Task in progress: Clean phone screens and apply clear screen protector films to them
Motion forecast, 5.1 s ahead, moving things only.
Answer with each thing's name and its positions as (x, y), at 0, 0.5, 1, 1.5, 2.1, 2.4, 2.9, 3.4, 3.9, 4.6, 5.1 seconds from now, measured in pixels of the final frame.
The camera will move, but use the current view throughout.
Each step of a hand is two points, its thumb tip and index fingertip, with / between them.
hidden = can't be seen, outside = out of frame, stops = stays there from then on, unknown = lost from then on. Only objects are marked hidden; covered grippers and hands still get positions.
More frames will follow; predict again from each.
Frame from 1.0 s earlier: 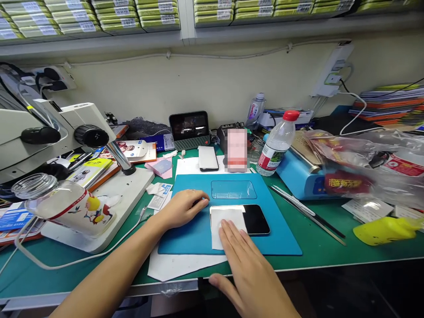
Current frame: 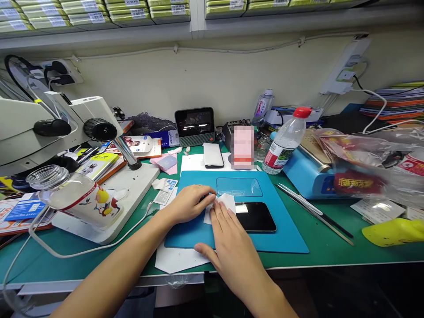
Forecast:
white cleaning wipe: (221, 208) (239, 224) (262, 209) (233, 203) (219, 223) (217, 223) (199, 197) (202, 200) (197, 190) stops
clear screen protector: (239, 186) (239, 186) (239, 186) (239, 186) (239, 186) (239, 186) (239, 186) (240, 186) (237, 184) (250, 187) (254, 210)
left hand: (215, 195)/(217, 197) (221, 207)/(220, 203) (224, 236)/(222, 203) (224, 214)/(222, 193) (219, 210)/(218, 203) (215, 208)/(212, 212) (190, 187)/(184, 189) (208, 189)/(208, 183) (229, 187)/(223, 174) (255, 201)/(250, 174) (252, 229)/(251, 198)
right hand: (195, 243)/(208, 206) (229, 270)/(230, 225) (250, 239)/(252, 208) (214, 235)/(222, 202) (212, 264)/(208, 223) (225, 255)/(213, 222) (246, 194)/(242, 168) (247, 195)/(242, 170) (247, 196)/(241, 173) (268, 204)/(267, 160) (272, 224)/(263, 194)

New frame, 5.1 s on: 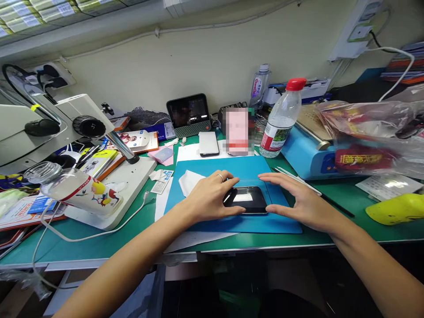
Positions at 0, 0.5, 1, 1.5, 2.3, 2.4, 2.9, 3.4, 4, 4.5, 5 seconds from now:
clear screen protector: (246, 193) (240, 198) (238, 201) stops
left hand: (243, 211)/(243, 182) (229, 224)/(228, 184) (217, 217)/(216, 188) (217, 216)/(215, 189) (217, 214)/(216, 189) (217, 214)/(216, 189) (217, 215)/(216, 189) (217, 220)/(217, 187) (214, 216)/(215, 188) stops
right hand: (264, 206)/(257, 177) (264, 208)/(256, 180) (263, 208)/(254, 181) (261, 211)/(253, 186) (262, 212)/(253, 186) (261, 212)/(253, 186) (261, 211)/(252, 185) (263, 203)/(253, 180) (262, 203)/(253, 180) (262, 207)/(252, 182) (263, 207)/(252, 185)

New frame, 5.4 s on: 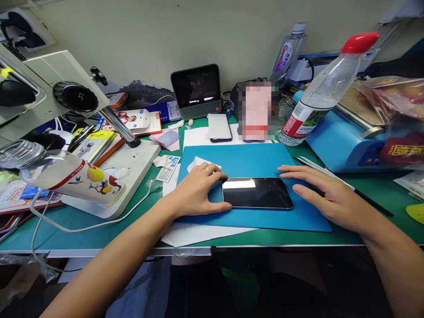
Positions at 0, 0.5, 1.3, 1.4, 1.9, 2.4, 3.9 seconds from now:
white cleaning wipe: (200, 163) (200, 163) (200, 163) (200, 163) (200, 163) (209, 174) (280, 186)
left hand: (232, 208)/(231, 179) (232, 207)/(228, 184) (231, 207)/(229, 181) (231, 207)/(229, 180) (232, 209)/(231, 181) (206, 170)/(206, 168) (283, 187)/(279, 190)
right hand: (292, 188)/(278, 177) (228, 191)/(226, 198) (242, 189)/(237, 194) (251, 189)/(244, 193) (297, 191)/(284, 191) (306, 185)/(293, 182) (309, 187)/(292, 177)

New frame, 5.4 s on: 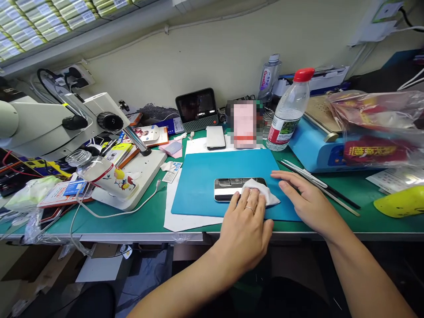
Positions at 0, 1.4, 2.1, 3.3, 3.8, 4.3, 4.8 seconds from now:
white cleaning wipe: (260, 192) (225, 198) (235, 191) (264, 184) (255, 186) (254, 194) (263, 188)
left hand: (274, 219)/(267, 194) (224, 213)/(231, 194) (242, 205)/(241, 194) (297, 216)/(275, 184) (273, 211)/(262, 187) (264, 205)/(259, 189) (267, 195)/(263, 187)

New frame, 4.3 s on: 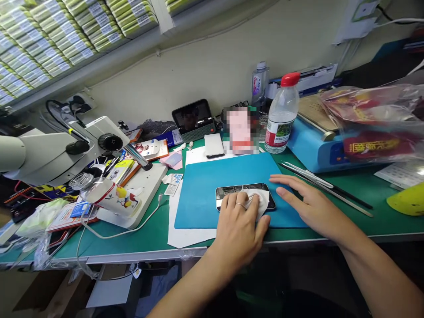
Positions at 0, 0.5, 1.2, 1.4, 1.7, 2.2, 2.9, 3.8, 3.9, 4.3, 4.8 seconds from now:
white cleaning wipe: (256, 201) (266, 194) (254, 199) (229, 200) (240, 204) (273, 211) (282, 214) (248, 192) (243, 189) (221, 203) (233, 198)
left hand: (267, 213)/(260, 196) (269, 202)/(265, 193) (251, 207)/(252, 192) (227, 213)/(230, 196) (243, 214)/(243, 198) (274, 222)/(275, 204) (286, 226)/(283, 207) (251, 208)/(249, 189) (274, 218)/(265, 190) (237, 220)/(234, 199) (272, 215)/(250, 184)

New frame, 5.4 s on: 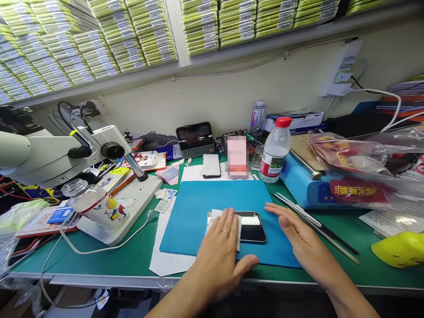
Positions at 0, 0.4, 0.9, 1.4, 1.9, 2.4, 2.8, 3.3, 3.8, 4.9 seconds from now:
white cleaning wipe: (224, 228) (234, 219) (218, 229) (243, 222) (223, 231) (243, 216) (233, 231) (230, 218) (227, 231) (213, 219)
left hand: (256, 259)/(240, 216) (281, 251)/(251, 211) (252, 254)/(233, 216) (289, 241)/(256, 207) (259, 252)/(235, 215) (288, 236)/(254, 203) (277, 262)/(247, 218) (275, 236)/(243, 205) (268, 257)/(242, 216) (247, 237)/(222, 206)

